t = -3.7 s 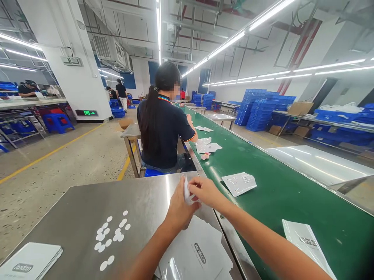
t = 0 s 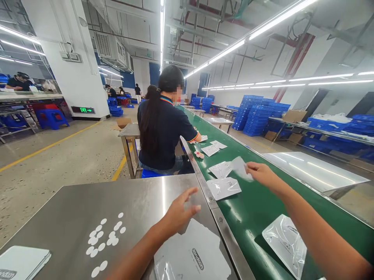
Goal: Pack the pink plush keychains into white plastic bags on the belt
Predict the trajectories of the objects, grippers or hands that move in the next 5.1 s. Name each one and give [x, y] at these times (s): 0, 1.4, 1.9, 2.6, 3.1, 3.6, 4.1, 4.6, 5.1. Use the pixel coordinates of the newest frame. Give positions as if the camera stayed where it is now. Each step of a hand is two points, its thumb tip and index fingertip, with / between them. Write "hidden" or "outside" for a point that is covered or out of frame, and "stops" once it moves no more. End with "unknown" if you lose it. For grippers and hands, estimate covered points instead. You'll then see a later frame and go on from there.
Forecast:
white plastic bag: [241, 168] [180, 194] [203, 234] outside hidden hidden hidden hidden hidden
pink plush keychain: [199, 154] [202, 164] [217, 201] hidden hidden hidden hidden hidden hidden
white plastic bag: hidden [197, 258] [197, 258] [197, 258] [197, 258] [204, 260] [177, 272] [197, 227] [192, 221]
pink plush keychain: hidden hidden [204, 174] [204, 174] [204, 174] [204, 174] [204, 174] [204, 174] [191, 199]
left hand: [200, 206]/[197, 187] [191, 204]/[191, 203] [205, 224]/[203, 217] outside/[242, 258] [200, 261]/[194, 226] [199, 265]/[206, 236] [167, 276]/[164, 257] [190, 220]/[198, 213] [195, 227]/[193, 222]
right hand: [242, 168]/[240, 174] [201, 166]/[203, 164] [210, 195]/[217, 180] outside unknown

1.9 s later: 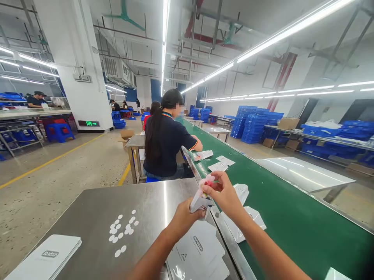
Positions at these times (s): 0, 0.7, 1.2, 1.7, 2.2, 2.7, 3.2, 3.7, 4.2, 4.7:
white plastic bag: [199, 201] [228, 240] outside outside hidden hidden hidden hidden hidden hidden
white plastic bag: [196, 247] [196, 247] [196, 247] [204, 246] [182, 253] [198, 218] [193, 212] [198, 218] [213, 229] [245, 217]
pink plush keychain: [198, 158] [198, 158] [198, 158] [198, 158] [198, 158] [198, 158] [191, 182] hidden hidden hidden
left hand: [203, 211]/[202, 207] [235, 249]/[230, 230] [200, 245]/[195, 219] [199, 238]/[204, 217] [177, 241]/[173, 233] [191, 207]/[198, 204] [195, 212]/[194, 211] [203, 225]/[202, 217] [221, 243]/[221, 234] [194, 203]/[196, 195]
right hand: [205, 185]/[210, 175] [228, 242]/[226, 245] unknown

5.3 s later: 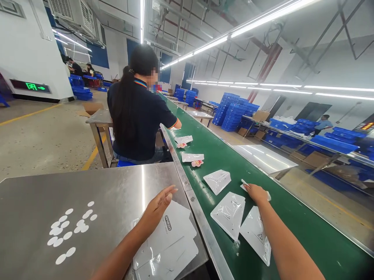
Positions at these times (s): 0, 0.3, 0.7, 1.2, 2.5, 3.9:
white plastic bag: [256, 191] [259, 187] [185, 242] [178, 251] [205, 249] [274, 253]
white plastic bag: [167, 232] [167, 232] [167, 232] [167, 232] [167, 232] [176, 224]
left hand: [171, 195]/[174, 186] [197, 212]/[196, 191] [192, 214]/[198, 206] [184, 205]/[189, 203] [221, 245]/[220, 233] [180, 212]/[181, 219]
right hand: [244, 182]/[245, 184] [233, 172]/[226, 174] [191, 206]/[193, 182] [188, 198]/[189, 200] [217, 242]/[211, 246] [207, 176]/[207, 184]

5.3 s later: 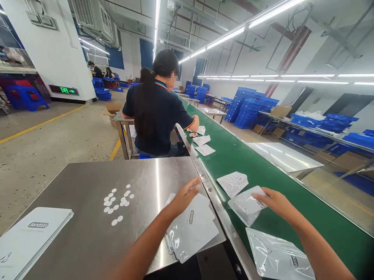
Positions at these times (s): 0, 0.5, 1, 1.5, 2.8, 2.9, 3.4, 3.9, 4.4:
white plastic bag: [248, 205] [236, 180] [236, 180] [236, 180] hidden hidden hidden hidden hidden
white plastic bag: [205, 149] [205, 150] [187, 160] [169, 187] [172, 179] [173, 179] [173, 173] [179, 171] [191, 171]
pink plush keychain: [193, 135] [193, 135] [193, 135] [193, 135] [193, 135] [193, 135] [193, 135] [199, 149] hidden
left hand: [201, 186]/[202, 177] [189, 175]/[193, 174] [198, 187]/[186, 164] [185, 173]/[189, 172] [175, 171]/[178, 172] [173, 170]/[177, 171] [175, 170]/[179, 171] [185, 175]/[185, 177] [195, 182]/[194, 179]
right hand: [254, 193]/[259, 198] [204, 156]/[209, 154] [195, 163]/[194, 168] [193, 166]/[196, 171] [196, 171]/[194, 174] [196, 172]/[194, 175] [213, 154]/[211, 156] [204, 148]/[204, 153] [192, 169]/[193, 172]

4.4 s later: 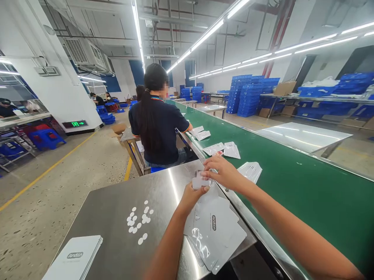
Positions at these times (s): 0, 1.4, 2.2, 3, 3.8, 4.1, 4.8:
white plastic bag: [216, 226] [208, 202] [212, 202] [249, 202] [321, 240] stops
pink plush keychain: [220, 153] [231, 168] [218, 182] hidden hidden hidden hidden
white plastic bag: hidden [223, 238] [223, 238] [223, 238] [223, 238] [215, 233] [210, 229]
left hand: [209, 187]/[208, 183] [208, 193]/[211, 195] [216, 202]/[213, 197] [228, 211]/[221, 186] [200, 204]/[199, 192] [196, 203]/[195, 192] [203, 198]/[200, 184]
right hand: [203, 174]/[204, 177] [227, 163]/[229, 171] [224, 174]/[231, 182] [251, 192]/[251, 200] [246, 195]/[245, 186] [220, 208]/[221, 194] [219, 197]/[220, 198]

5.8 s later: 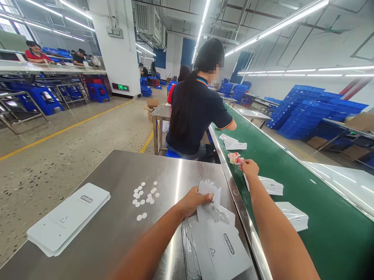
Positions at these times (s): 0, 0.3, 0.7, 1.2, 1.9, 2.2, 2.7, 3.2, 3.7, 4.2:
white plastic bag: [210, 201] [219, 210] [229, 224] [232, 224] [289, 214] stops
pink plush keychain: [235, 159] [236, 176] [248, 227] hidden hidden hidden hidden hidden hidden hidden
white plastic bag: [221, 247] [221, 247] [221, 247] [221, 247] [221, 247] [218, 268] [225, 253] [226, 224] [228, 218] [232, 218]
pink plush keychain: [243, 169] [243, 169] [243, 169] [243, 169] [243, 169] [243, 169] [243, 169] [243, 169] [296, 216] hidden
left hand: [215, 198]/[215, 197] [227, 214]/[224, 206] [235, 230]/[232, 219] [241, 238]/[239, 230] outside/[251, 242] [236, 240]/[245, 243] [232, 216]/[233, 207] [233, 220]/[236, 221] [237, 227]/[232, 220] [243, 236]/[240, 222]
right hand: [240, 158]/[240, 162] [245, 172]/[243, 174] [259, 215]/[259, 219] [235, 230]/[225, 227] [299, 195]/[305, 198] [256, 224]/[252, 215] [242, 242]/[251, 252] [262, 195]/[259, 203] [277, 191]/[271, 197] [246, 226]/[241, 232]

